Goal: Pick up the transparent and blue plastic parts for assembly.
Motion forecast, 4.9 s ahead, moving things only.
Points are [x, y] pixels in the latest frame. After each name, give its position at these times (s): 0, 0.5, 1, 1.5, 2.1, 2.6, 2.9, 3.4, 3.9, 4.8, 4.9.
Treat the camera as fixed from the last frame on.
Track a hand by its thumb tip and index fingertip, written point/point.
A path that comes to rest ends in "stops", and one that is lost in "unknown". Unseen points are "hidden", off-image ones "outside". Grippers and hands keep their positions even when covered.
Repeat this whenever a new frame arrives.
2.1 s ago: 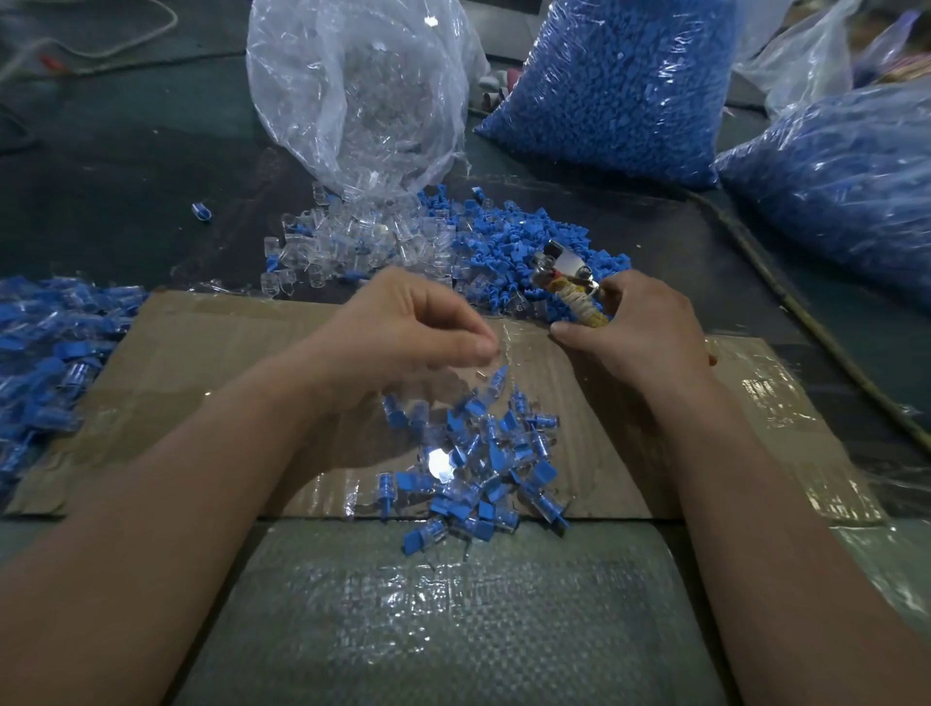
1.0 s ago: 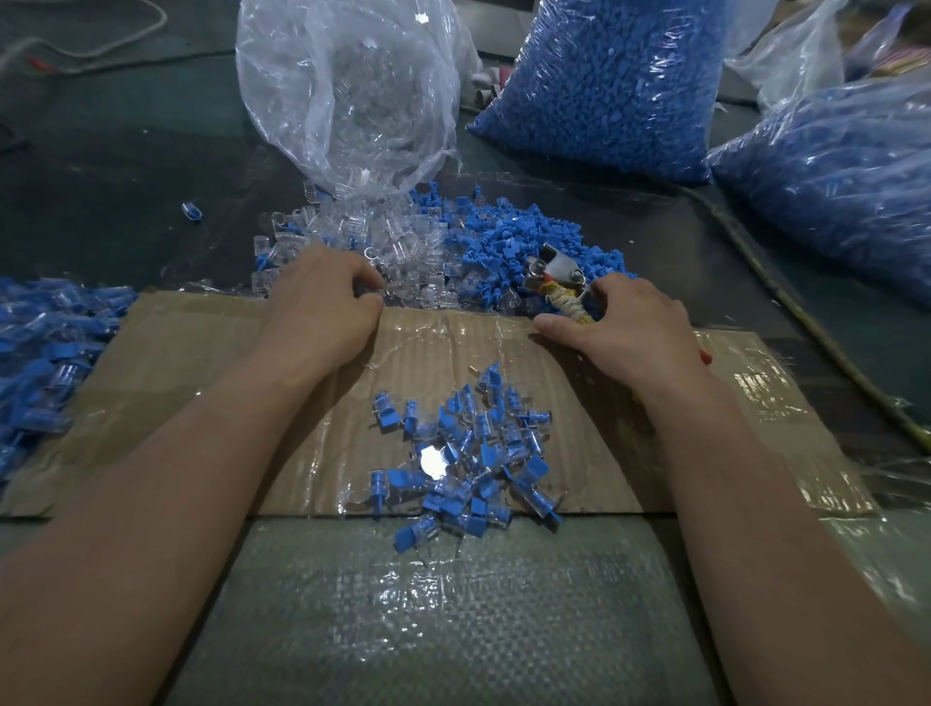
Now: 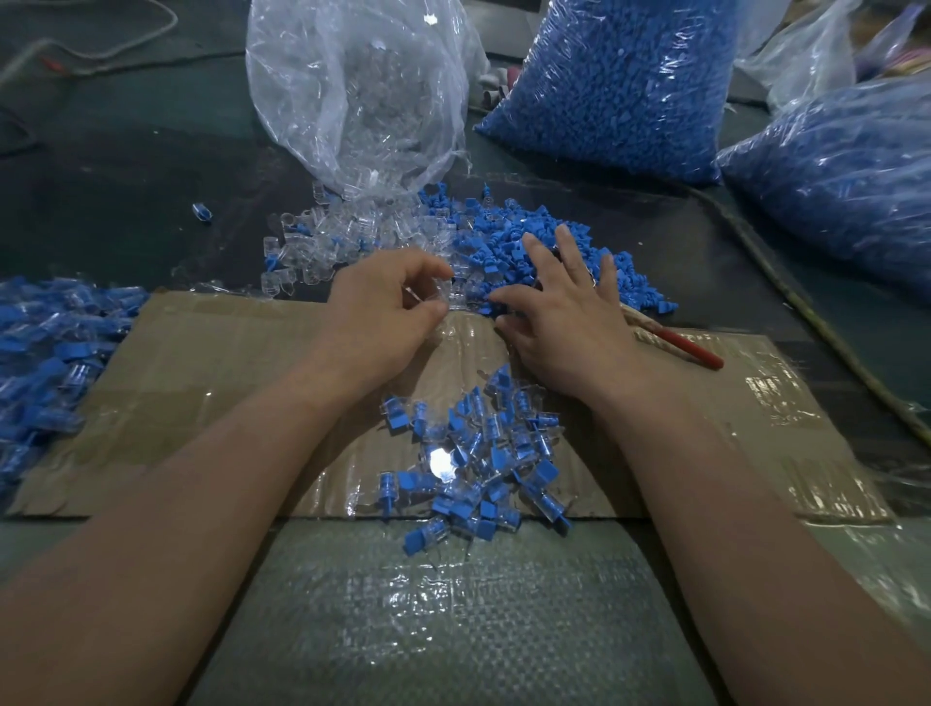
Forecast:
transparent plastic housing: [444, 291] [461, 298] [468, 311] [460, 296] [466, 301] [463, 309] [465, 309] [474, 300] [480, 297] [474, 302] [474, 302]
small blue plastic insert: [486, 309] [470, 321] [474, 333] [503, 281] [485, 293] [471, 309] [469, 311] [481, 297] [487, 292] [487, 302] [487, 301]
left hand: [448, 297]/[458, 265] [458, 306]/[475, 274] [471, 325]/[485, 299] [472, 320]/[471, 289] [474, 325]/[478, 294] [476, 327]/[482, 302] [483, 323]/[482, 306] [480, 322]/[495, 293] [494, 315]/[493, 292] [471, 321]/[483, 307] [471, 323]/[484, 308]
right hand: [492, 311]/[483, 287] [484, 317]/[472, 307] [476, 329]/[467, 316] [509, 283]/[490, 257] [489, 290]/[492, 286] [469, 297]/[484, 313] [463, 308]/[479, 313] [479, 303]/[475, 287] [493, 311]/[489, 288] [476, 313]/[477, 256] [477, 315]/[479, 256]

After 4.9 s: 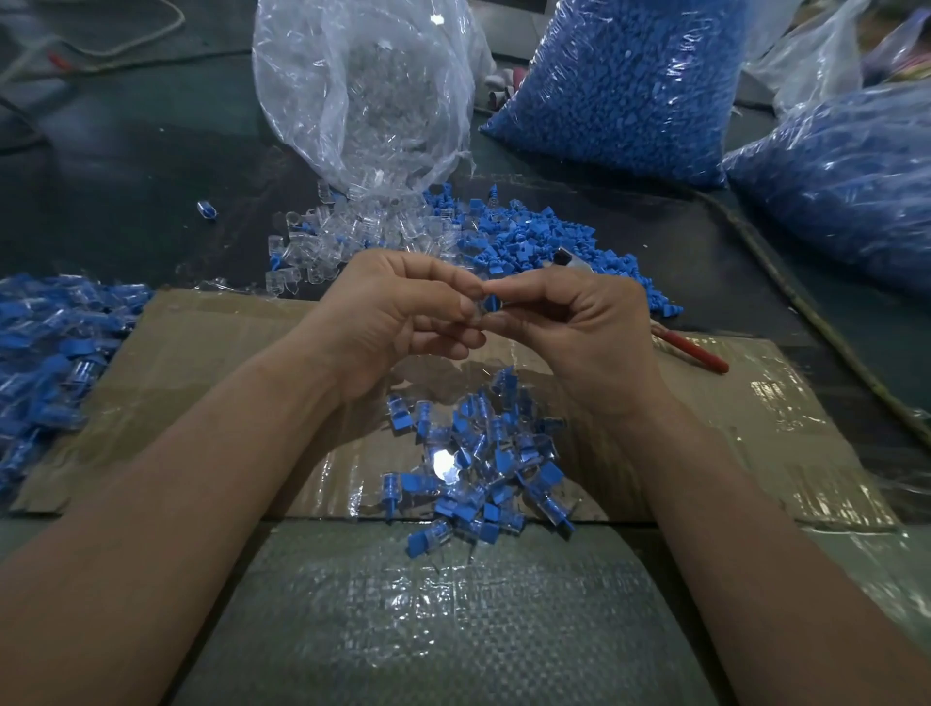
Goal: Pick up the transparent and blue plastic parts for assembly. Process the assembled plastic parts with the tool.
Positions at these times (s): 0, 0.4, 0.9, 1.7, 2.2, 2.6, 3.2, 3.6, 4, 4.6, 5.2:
pliers with red and yellow wrapped handles: [659, 333] [659, 333] [659, 333] [597, 310] [606, 256] [550, 288] [535, 302] [527, 300] [526, 302] [576, 284] [597, 303]
transparent plastic housing: [479, 303] [481, 308] [478, 310] [469, 299] [461, 287] [447, 262] [450, 265] [456, 284] [461, 302] [470, 331] hidden
small blue plastic insert: [492, 303] [490, 310] [486, 310] [477, 298] [468, 284] [455, 256] [456, 261] [448, 264] [446, 264] [480, 334] hidden
left hand: [476, 324]/[489, 309] [481, 325]/[485, 313] [484, 325]/[483, 313] [475, 310]/[470, 299] [465, 298]/[464, 289] [456, 270]/[449, 259] [458, 274]/[454, 262] [451, 273]/[452, 263] [446, 270]/[446, 263] [472, 339]/[479, 335] [414, 286]/[418, 274]
right hand: [482, 316]/[484, 257] [478, 323]/[477, 269] [473, 325]/[472, 272] [558, 361]/[611, 318] [614, 310]/[603, 268] [533, 314]/[538, 285] [514, 327]/[530, 310] [513, 324]/[524, 306] [513, 326]/[520, 311] [545, 310]/[576, 295] [552, 330]/[620, 308]

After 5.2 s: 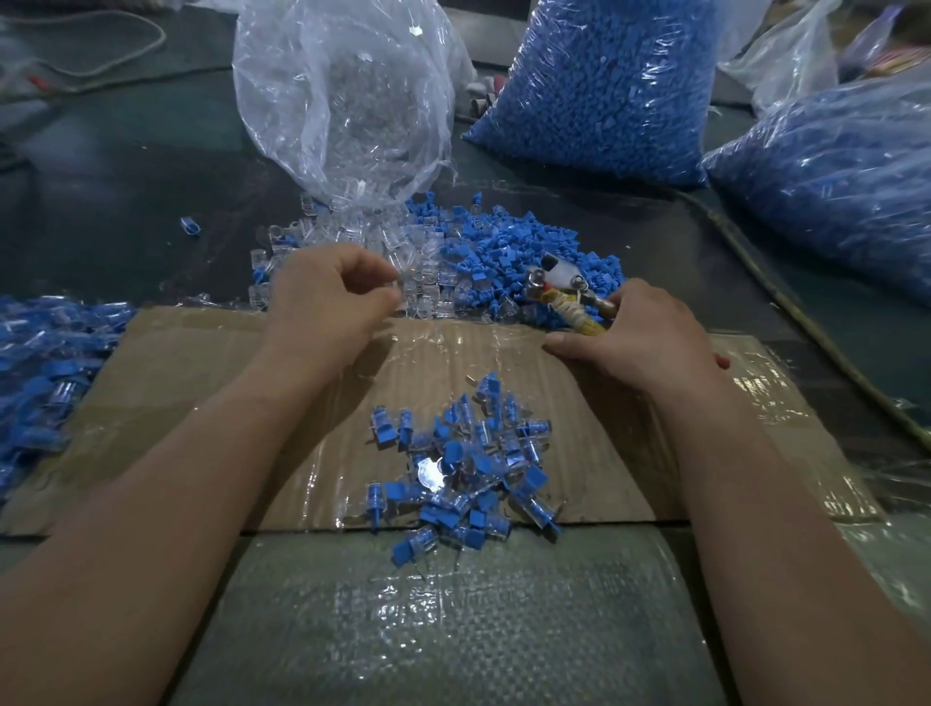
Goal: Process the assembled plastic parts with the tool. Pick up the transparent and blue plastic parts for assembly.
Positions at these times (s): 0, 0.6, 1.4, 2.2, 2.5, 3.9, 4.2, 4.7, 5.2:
pliers with red and yellow wrapped handles: [580, 306] [569, 315] [625, 330] stops
transparent plastic housing: hidden [402, 308] [439, 301] [444, 305] [445, 315] [446, 314] [446, 316] [449, 316] [460, 312]
small blue plastic insert: hidden hidden hidden [472, 323] [461, 328] [456, 307] [459, 312] [459, 313] [466, 306]
left hand: [399, 295]/[401, 283] [408, 306]/[411, 278] [436, 310]/[453, 272] [446, 319]/[453, 282] [446, 332]/[449, 299] [455, 329]/[454, 310] [455, 327]/[458, 307] [464, 327]/[460, 309] [470, 315]/[465, 301]
right hand: [538, 333]/[605, 309] [527, 339]/[592, 311] [477, 314]/[492, 281] [471, 319]/[464, 315] [458, 323]/[470, 318] [456, 298]/[454, 308] [456, 309]/[464, 326] [451, 324]/[448, 295] [458, 319]/[449, 295]

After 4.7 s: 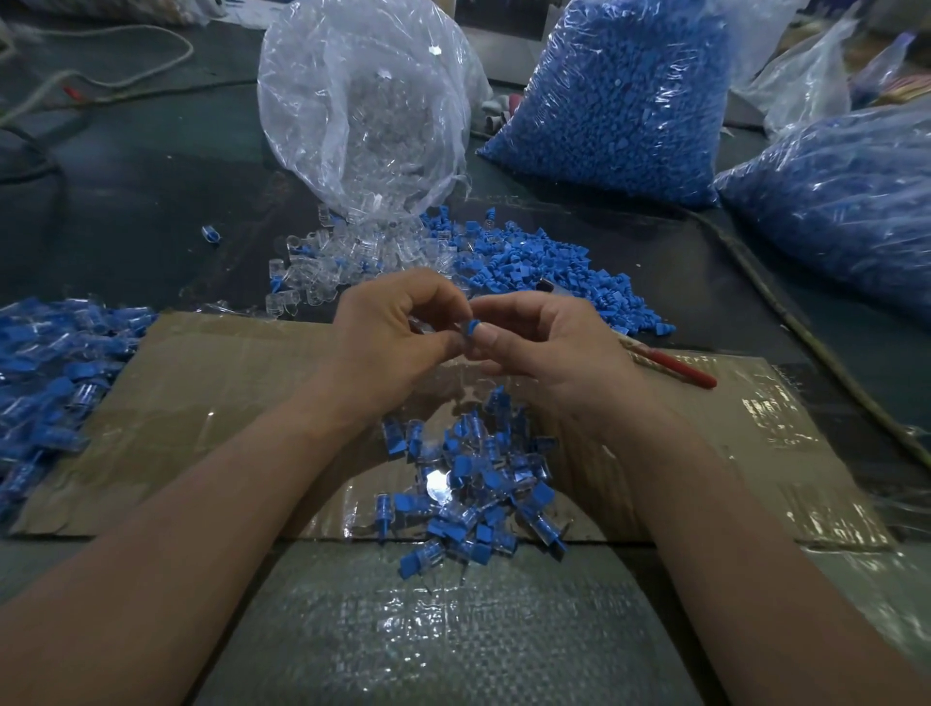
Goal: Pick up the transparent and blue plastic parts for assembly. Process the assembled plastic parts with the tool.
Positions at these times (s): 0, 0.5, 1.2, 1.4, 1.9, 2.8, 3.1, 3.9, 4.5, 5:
pliers with red and yellow wrapped handles: [634, 351] [634, 351] [634, 351] [634, 351] [634, 351] [583, 315] [568, 291] [525, 319] stops
transparent plastic housing: [461, 330] [472, 327] [468, 326] [471, 328] [468, 322] [455, 314] [443, 293] stops
small blue plastic insert: [471, 328] [478, 321] [477, 325] [478, 327] [477, 324] [462, 311] [451, 289] stops
left hand: [475, 341]/[472, 324] [482, 330]/[478, 317] [474, 337]/[469, 328] [474, 342]/[472, 328] [473, 337]/[466, 325] [460, 327]/[457, 319] [444, 303]/[443, 293] [441, 291]/[443, 282] stops
right hand: [463, 339]/[461, 309] [470, 333]/[462, 310] [464, 342]/[458, 306] [470, 340]/[462, 296] [467, 341]/[465, 294] [587, 360]/[595, 325] [569, 323]/[572, 291] [509, 340]/[516, 310] [508, 340]/[521, 333] [503, 338]/[520, 331]

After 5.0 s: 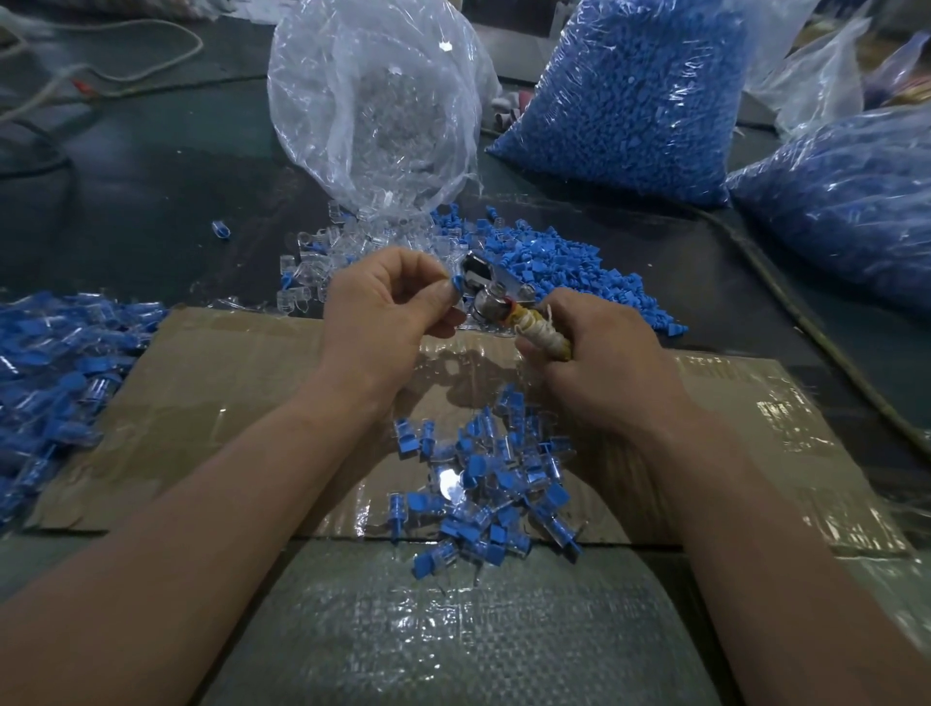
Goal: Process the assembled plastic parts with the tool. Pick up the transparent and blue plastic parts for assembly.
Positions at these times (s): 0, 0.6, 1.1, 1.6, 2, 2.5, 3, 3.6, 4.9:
pliers with red and yellow wrapped handles: [534, 325] [589, 322] [575, 371] [583, 373] [546, 381] stops
small blue plastic insert: [458, 284] [512, 399] [512, 399] hidden hidden hidden hidden hidden hidden
transparent plastic housing: hidden hidden hidden hidden [451, 325] [451, 306] [457, 310] [476, 318] [493, 319]
small blue plastic insert: hidden hidden hidden hidden hidden [559, 328] [561, 296] [493, 313] [502, 316]
left hand: [447, 291]/[455, 286] [499, 404]/[505, 395] [463, 331]/[469, 271] [459, 325]/[466, 303] [451, 326]/[463, 288] [451, 315]/[461, 275] [476, 338]/[481, 291] [491, 345]/[493, 308] [499, 326]/[496, 314]
right hand: [514, 338]/[532, 331] [547, 353]/[598, 326] [538, 414]/[570, 360] [554, 387]/[572, 364] [556, 312]/[555, 290] [549, 320]/[554, 322] [552, 281]/[560, 295] [497, 318]/[498, 303] [488, 337]/[486, 305]

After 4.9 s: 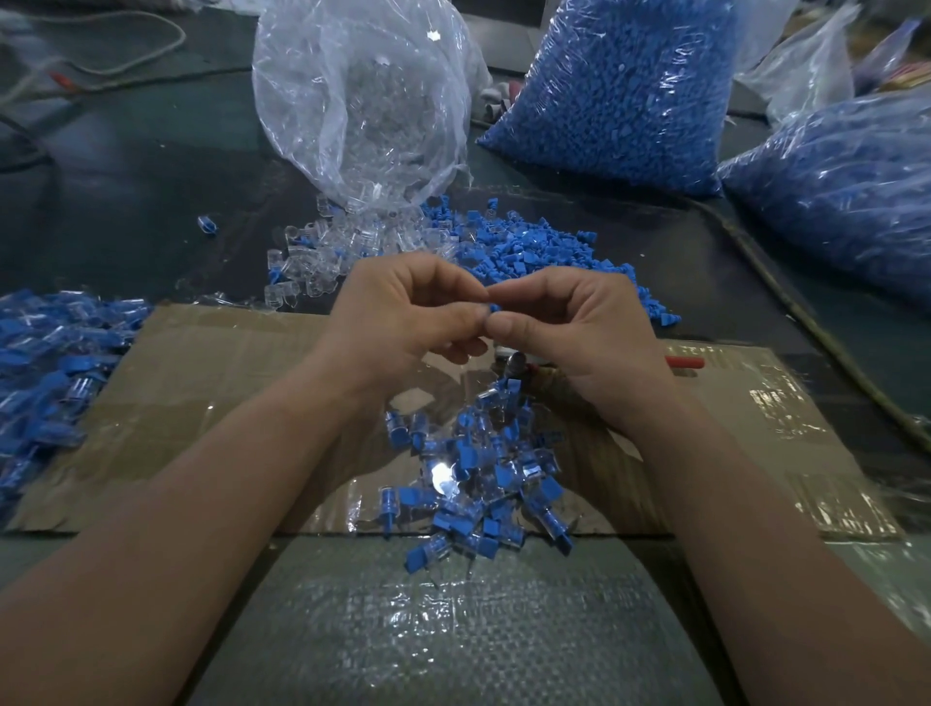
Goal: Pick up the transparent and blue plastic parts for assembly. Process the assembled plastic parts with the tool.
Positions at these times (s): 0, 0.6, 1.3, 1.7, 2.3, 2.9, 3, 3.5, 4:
pliers with red and yellow wrapped handles: [541, 370] [541, 370] [541, 370] [541, 370] [582, 376] [586, 297] [563, 302] [534, 316] [527, 316]
transparent plastic housing: [484, 310] [486, 316] [480, 326] [462, 305] [458, 300] [450, 278] stops
small blue plastic insert: [493, 307] [496, 315] [489, 326] [468, 304] [467, 297] [459, 272] stops
left hand: [490, 317]/[487, 305] [487, 329]/[495, 324] [484, 342]/[485, 327] [462, 315]/[459, 305] [464, 311]/[461, 302] [451, 288]/[451, 277] [450, 282]/[454, 270] stops
right hand: [479, 329]/[477, 296] [480, 329]/[482, 286] [473, 340]/[473, 286] [548, 322]/[553, 286] [572, 421]/[573, 357] [590, 326]/[587, 302] [566, 335]/[563, 302] [528, 352]/[530, 320] [520, 354]/[534, 332]

